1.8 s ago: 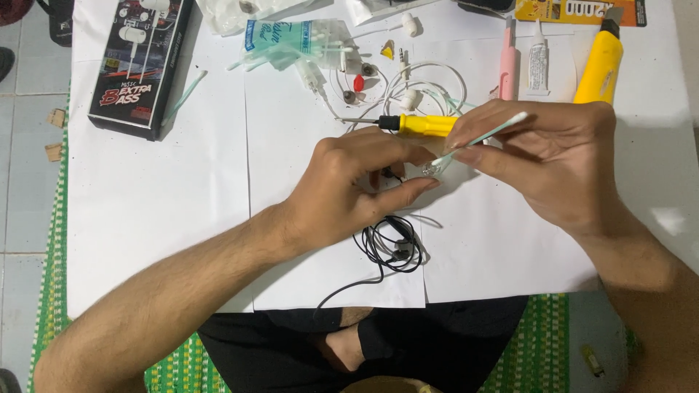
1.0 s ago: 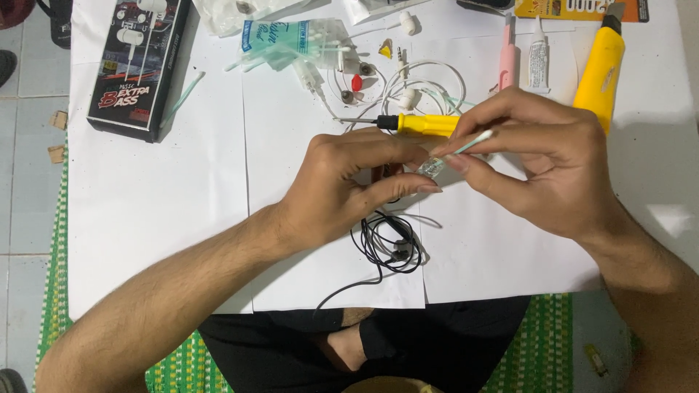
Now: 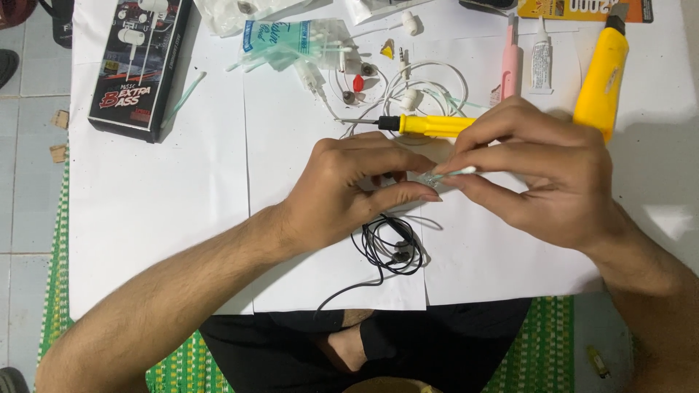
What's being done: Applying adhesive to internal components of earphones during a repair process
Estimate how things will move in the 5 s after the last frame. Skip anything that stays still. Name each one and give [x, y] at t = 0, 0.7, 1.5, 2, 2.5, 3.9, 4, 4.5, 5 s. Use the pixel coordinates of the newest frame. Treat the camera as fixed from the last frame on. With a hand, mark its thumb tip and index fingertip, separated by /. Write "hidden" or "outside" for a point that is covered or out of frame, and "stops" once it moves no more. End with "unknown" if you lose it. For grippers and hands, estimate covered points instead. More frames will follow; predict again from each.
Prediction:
green-stemmed cotton swab: [451, 174] [472, 162] [482, 131] [454, 156] [428, 182] [429, 172] [429, 174] [430, 179] [421, 190]
small clear bottle: [428, 180] [430, 178] [426, 170] [410, 130] [431, 133] [442, 133] [442, 135] [441, 141] [429, 156]
translucent spray cap with tube: [310, 76] [310, 76] [310, 76] [310, 76] [310, 76] hidden hidden [342, 117] [343, 135]
plastic bag of cotton swabs: [293, 42] [293, 42] [293, 42] [293, 42] [293, 42] [295, 27] stops
left hand: [429, 205]/[427, 179] [428, 204]/[425, 174] [423, 193]/[425, 162] [413, 158]/[406, 129] [427, 163]/[424, 140] [304, 89]/[320, 76] [299, 87]/[313, 75] [347, 130]/[348, 112] [356, 147]/[361, 134]
right hand: [454, 188]/[453, 169] [470, 169]/[480, 149] [497, 137]/[490, 129] [466, 169]/[457, 153] [441, 192]/[435, 177] [441, 179]/[434, 163] [441, 181]/[434, 165] [442, 187]/[433, 171] [438, 199]/[430, 184]

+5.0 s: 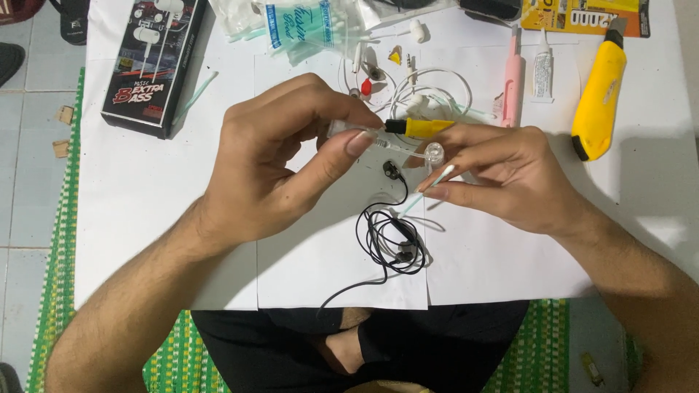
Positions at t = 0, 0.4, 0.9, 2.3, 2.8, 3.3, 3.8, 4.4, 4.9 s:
green-stemmed cotton swab: [425, 192] [423, 197] [417, 202] [416, 207] [422, 206] [421, 208] [426, 217] [430, 217] [428, 211]
small clear bottle: [434, 158] [431, 166] [422, 171] [423, 179] [427, 176] [427, 175] [428, 188] [433, 188] [422, 185]
translucent spray cap with tube: [352, 133] [352, 132] [368, 142] [411, 163] [421, 157] [423, 153] [426, 171] [439, 164] [417, 166]
left hand: [364, 146]/[370, 133] [367, 145]/[368, 134] [377, 162]/[381, 137] [424, 200]/[424, 94] [389, 168]/[415, 99] [404, 184]/[435, 151] [416, 200]/[431, 177] [415, 184]/[428, 166] [420, 199]/[421, 166]
right hand: [441, 201]/[433, 186] [439, 206]/[430, 190] [433, 213]/[422, 195] [428, 214]/[422, 201] [438, 215]/[428, 197] [437, 218]/[428, 198] [444, 226]/[432, 205] [448, 225]/[438, 201] [442, 219]/[432, 199]

